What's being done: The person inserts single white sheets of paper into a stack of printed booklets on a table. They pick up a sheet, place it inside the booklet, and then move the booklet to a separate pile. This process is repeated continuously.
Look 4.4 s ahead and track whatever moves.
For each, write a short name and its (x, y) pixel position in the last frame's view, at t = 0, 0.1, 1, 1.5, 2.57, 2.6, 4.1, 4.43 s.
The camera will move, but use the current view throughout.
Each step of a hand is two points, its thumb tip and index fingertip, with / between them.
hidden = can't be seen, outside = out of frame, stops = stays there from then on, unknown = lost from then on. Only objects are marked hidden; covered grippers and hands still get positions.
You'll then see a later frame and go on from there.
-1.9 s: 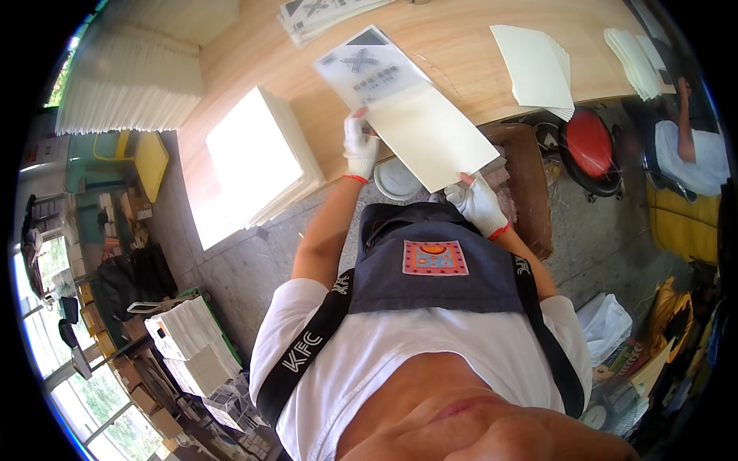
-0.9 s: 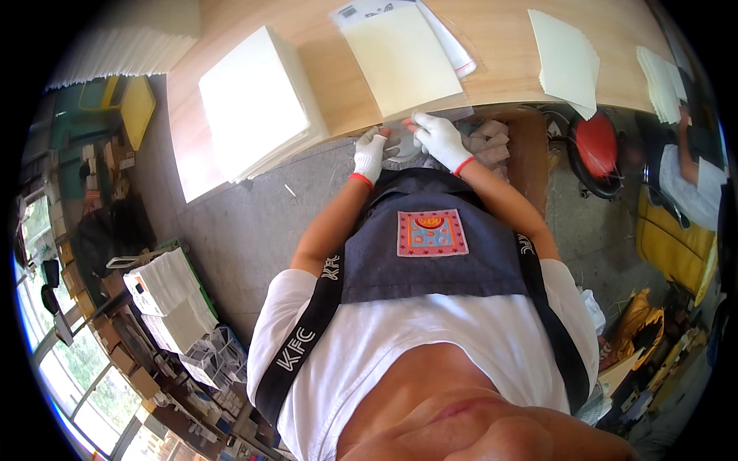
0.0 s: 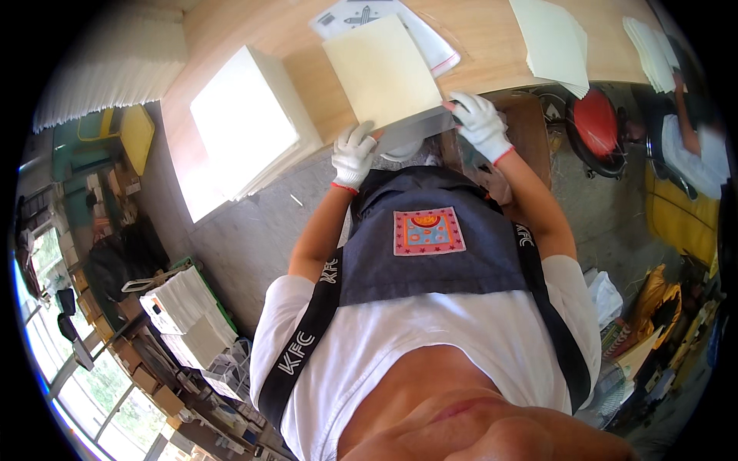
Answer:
cream paper sheet: (382, 71) (382, 71) (231, 118) (241, 124) stops
cream paper sheet: (548, 40) (548, 40) (548, 40) (548, 40) (550, 73) (549, 72) (400, 98) (401, 102)
clear printed plastic sleeve: (383, 75) (383, 73) (231, 118) (241, 124) stops
clear printed plastic sleeve: hidden hidden (383, 42) (383, 42) (383, 44) (382, 44) (371, 58) (373, 53)
left hand: (373, 144)/(376, 136) (371, 143)/(369, 138) (222, 184)/(217, 172) (324, 180)/(323, 171) (357, 92)/(359, 83) (356, 93)/(359, 84) (385, 117)/(400, 113) (400, 128)/(404, 121)
right hand: (459, 121)/(455, 107) (448, 116)/(445, 107) (301, 113)/(310, 118) (540, 78)/(532, 79) (559, 113)/(558, 110) (557, 114)/(556, 110) (435, 138)/(430, 134) (433, 146)/(427, 136)

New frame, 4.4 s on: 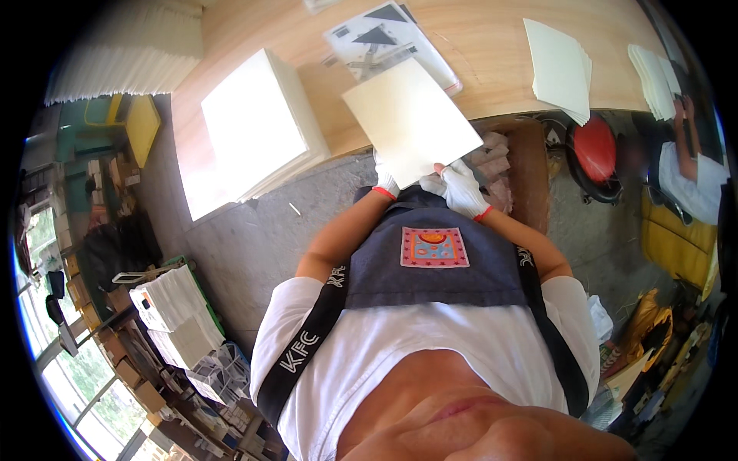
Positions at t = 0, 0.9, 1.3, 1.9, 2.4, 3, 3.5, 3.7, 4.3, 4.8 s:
cream paper sheet: (412, 120) (414, 113) (412, 114) (401, 86) (389, 89) (388, 95) (390, 93) (387, 98) (323, 98) (245, 130)
clear printed plastic sleeve: (386, 69) (387, 74) (388, 75) (398, 83) (390, 91) (390, 97) (391, 96) (386, 98) (324, 98) (246, 130)
left hand: (405, 144)/(410, 138) (402, 143)/(401, 136) (402, 154)/(403, 149) (398, 161)/(405, 163) (378, 161)/(382, 161) (370, 166)/(374, 167) (376, 161)/(377, 157) (366, 157)/(362, 160) (292, 163)/(293, 163) (241, 180)/(224, 170)
right hand: (437, 165)/(432, 154) (451, 156)/(444, 147) (442, 169)/(438, 161) (428, 140)/(421, 139) (405, 135)/(401, 123) (477, 137)/(476, 135) (447, 140)/(444, 129) (441, 134)/(448, 133) (395, 131)/(389, 136) (293, 130)/(294, 119)

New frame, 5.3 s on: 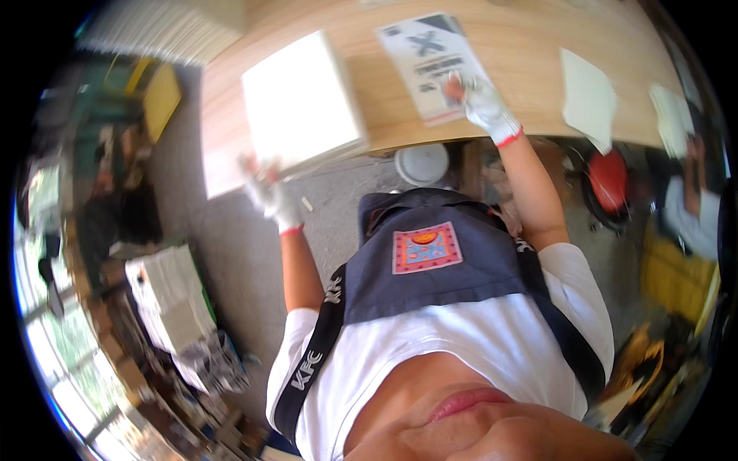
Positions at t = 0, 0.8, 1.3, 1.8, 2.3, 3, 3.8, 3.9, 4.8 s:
cream paper sheet: (588, 97) (583, 97) (580, 93) (496, 140) (482, 126) (441, 87) (434, 99) (439, 99) (419, 107)
clear printed plastic sleeve: (436, 67) (438, 66) (431, 69) (432, 68) (433, 73) (434, 83) (435, 103) (440, 103) (419, 107)
left hand: (271, 168)/(249, 158) (435, 119)/(434, 106) (410, 109)/(411, 103) (411, 110)/(419, 102) (426, 115)/(420, 102) (446, 160)/(452, 159) (410, 168)/(410, 169) (405, 169)/(404, 158) (397, 153)/(394, 146)
right hand: (451, 89)/(446, 87) (572, 124)/(566, 123) (597, 136)/(594, 131) (536, 177)/(530, 165) (514, 174)/(509, 164) (472, 142)/(462, 137) (555, 160)/(553, 163) (542, 209)/(548, 202) (470, 144)/(467, 148)

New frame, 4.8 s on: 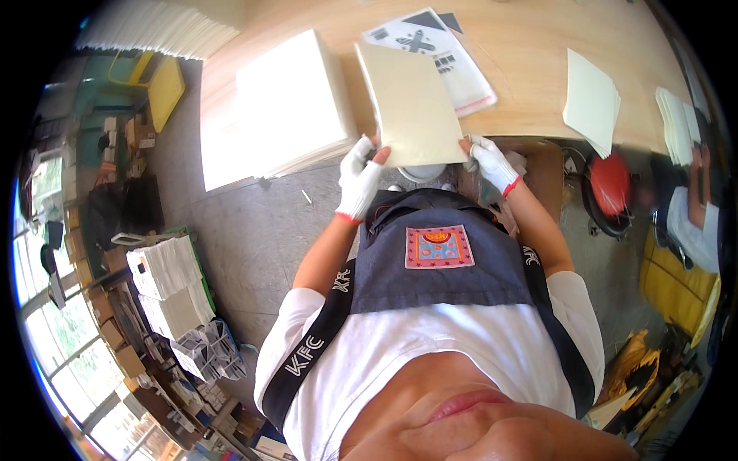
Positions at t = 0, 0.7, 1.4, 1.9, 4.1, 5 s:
cream paper sheet: (412, 105) (289, 102) stops
cream paper sheet: (590, 99) (590, 99) (592, 100) (494, 156) (430, 97) (419, 105)
clear printed plastic sleeve: (412, 105) (289, 102) stops
clear printed plastic sleeve: (436, 62) (436, 62) (434, 66) (431, 66) (431, 102) (419, 105)
left hand: (386, 151)/(383, 143) (293, 185)/(292, 179) (419, 112)/(420, 100) (412, 111)/(414, 99) (393, 165)/(393, 158) (397, 145)/(395, 141)
right hand: (463, 143)/(461, 147) (526, 105)/(519, 104) (598, 130)/(595, 125) (542, 169)/(535, 161) (543, 194)/(546, 190) (476, 137)/(470, 145)

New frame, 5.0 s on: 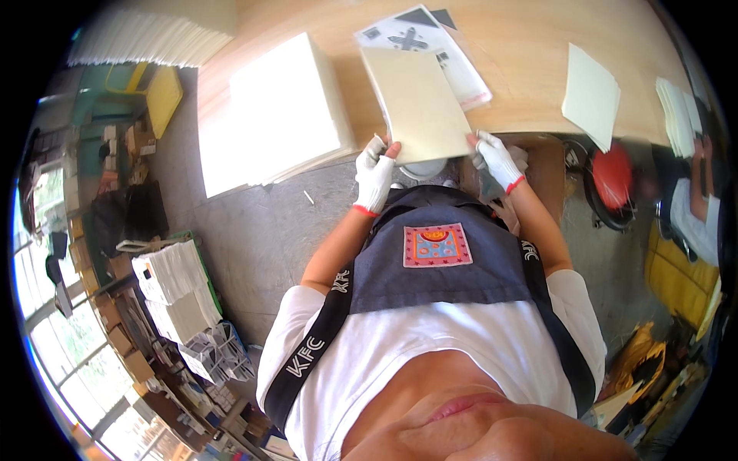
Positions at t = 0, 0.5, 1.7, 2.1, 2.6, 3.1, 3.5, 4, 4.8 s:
cream paper sheet: (416, 105) (285, 101) stops
cream paper sheet: (590, 95) (590, 95) (560, 102) (483, 132) (467, 122) (431, 81) (431, 82) (432, 92) (418, 105)
clear printed plastic sleeve: (416, 105) (285, 101) stops
clear printed plastic sleeve: (431, 55) (431, 55) (431, 67) (427, 62) (414, 63) (425, 76) (427, 82) (432, 95) (418, 105)
left hand: (395, 146)/(393, 141) (253, 171)/(244, 157) (403, 110)/(408, 101) (401, 109)/(411, 99) (424, 109)/(427, 102) (435, 156)/(440, 152) (407, 152)/(412, 152) (395, 165)/(396, 157) (390, 149)/(387, 142)
right hand: (476, 134)/(469, 143) (347, 119)/(355, 122) (585, 142)/(581, 136) (522, 169)/(519, 162) (497, 166)/(492, 163) (464, 137)/(455, 132) (423, 154)/(424, 147) (551, 191)/(554, 186) (477, 133)/(477, 146)

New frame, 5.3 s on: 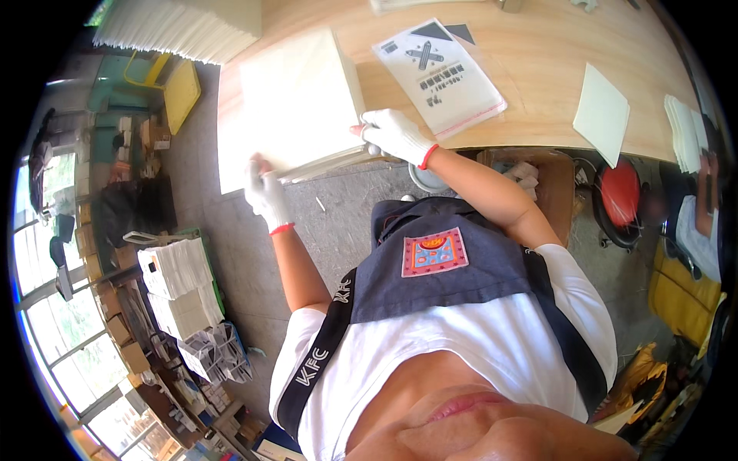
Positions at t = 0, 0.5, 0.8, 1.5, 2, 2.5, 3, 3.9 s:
cream paper sheet: (601, 113) (601, 113) (604, 113) (522, 164) (511, 154) (490, 135) (485, 139) (456, 142)
left hand: (265, 172)/(260, 154) (358, 184)/(359, 175) (432, 148)/(433, 140) (434, 124)/(433, 110) (427, 121)/(428, 108) (412, 116)/(420, 101) (434, 125)/(433, 116) (452, 165)/(460, 163)
right hand: (357, 130)/(365, 138) (579, 133)/(573, 130) (588, 134)/(581, 131) (563, 176)/(553, 167) (549, 177)/(541, 169) (519, 177)/(515, 169) (511, 185)/(506, 180) (481, 191)/(477, 182)

